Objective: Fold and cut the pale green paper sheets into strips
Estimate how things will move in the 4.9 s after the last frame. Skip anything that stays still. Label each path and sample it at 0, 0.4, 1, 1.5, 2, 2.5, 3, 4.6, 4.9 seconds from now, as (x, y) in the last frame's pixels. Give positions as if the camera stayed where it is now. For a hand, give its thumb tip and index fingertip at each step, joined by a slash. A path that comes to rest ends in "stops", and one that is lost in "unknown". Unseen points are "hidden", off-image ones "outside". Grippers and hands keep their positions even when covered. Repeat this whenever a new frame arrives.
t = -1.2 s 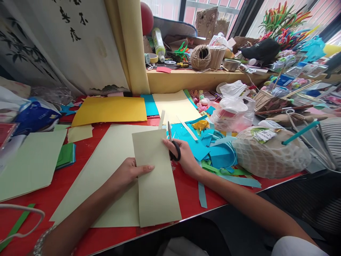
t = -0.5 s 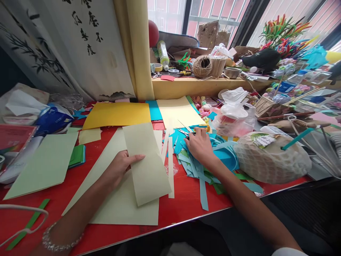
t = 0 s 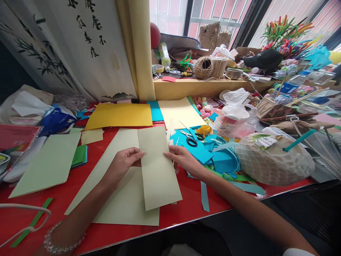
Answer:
creased pale green paper sheet: (158, 168) (155, 168) (131, 141) (141, 153) (150, 163) (159, 167) (165, 177) (142, 139) (168, 154)
folded pale green paper sheet: hidden hidden (162, 158) (145, 178) (125, 186) stops
left hand: (146, 151)/(146, 156) (146, 152)/(144, 157) (124, 139)/(119, 141) unknown
right hand: (164, 153)/(161, 156) (163, 152)/(160, 150) (172, 141)/(168, 144) (144, 145)/(145, 144) (152, 144)/(149, 150) (153, 151)/(165, 156) (151, 159)/(174, 159) (179, 117)/(182, 121) (183, 118)/(173, 135)

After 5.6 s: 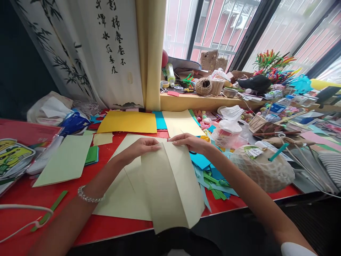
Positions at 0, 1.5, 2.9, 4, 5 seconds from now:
creased pale green paper sheet: (172, 183) (163, 201) (160, 188) (161, 188) (163, 187)
left hand: (161, 147)/(164, 148) (155, 156)/(156, 160) (149, 153)/(150, 154) (143, 155)/(139, 157) (142, 156)/(139, 159)
right hand: (173, 144)/(168, 143) (157, 158)/(158, 160) (156, 158)/(154, 148) (157, 161)/(154, 153) unknown

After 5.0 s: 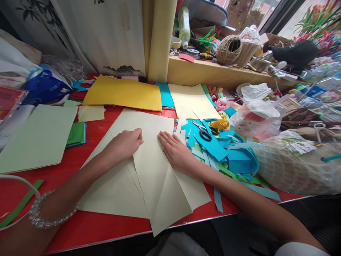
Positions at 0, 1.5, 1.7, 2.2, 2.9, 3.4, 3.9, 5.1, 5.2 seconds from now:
creased pale green paper sheet: (168, 179) (167, 174) (167, 175) (163, 174) (165, 175) (166, 174) (163, 170) (161, 163) (160, 160)
left hand: (142, 140)/(138, 143) (161, 152)/(156, 136) (161, 152)/(156, 136) (162, 157)/(158, 138) (162, 156)/(156, 139) (162, 156)/(155, 139) (162, 160)/(156, 140) (161, 156)/(154, 139) (161, 156)/(155, 138)

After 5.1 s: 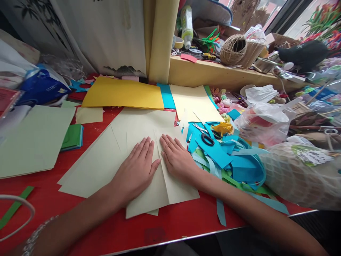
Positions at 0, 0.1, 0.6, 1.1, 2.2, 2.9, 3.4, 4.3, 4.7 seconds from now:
creased pale green paper sheet: (160, 169) (159, 166) (158, 166) (157, 168) (158, 165) (158, 163) (157, 159) stops

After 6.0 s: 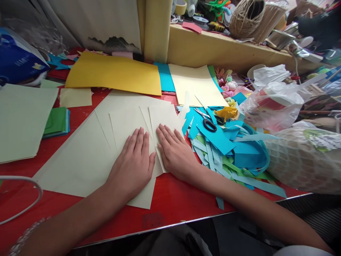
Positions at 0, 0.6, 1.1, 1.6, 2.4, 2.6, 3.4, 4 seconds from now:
creased pale green paper sheet: (152, 141) (151, 135) (150, 134) (150, 131) (151, 129) (150, 129) (149, 130) (148, 130)

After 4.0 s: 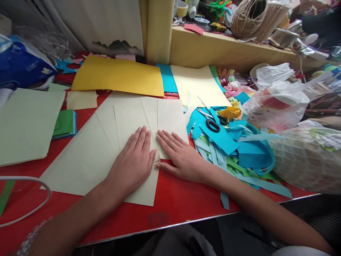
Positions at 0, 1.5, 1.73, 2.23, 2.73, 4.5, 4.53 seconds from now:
creased pale green paper sheet: (152, 131) (146, 132) (145, 132) (139, 133) (135, 147) (35, 138) (35, 138)
folded pale green paper sheet: (108, 127) (108, 127) (108, 127) (108, 127) (116, 135) (37, 151) (37, 150)
narrow pale green paper half-sheet: hidden hidden hidden (174, 125) (150, 136) (45, 133) (45, 133)
left hand: (156, 152)/(150, 132) (152, 152)/(144, 133) (151, 153)/(142, 133) (146, 149)/(144, 130) (123, 132)/(112, 115) (27, 120)/outside (26, 121)/outside

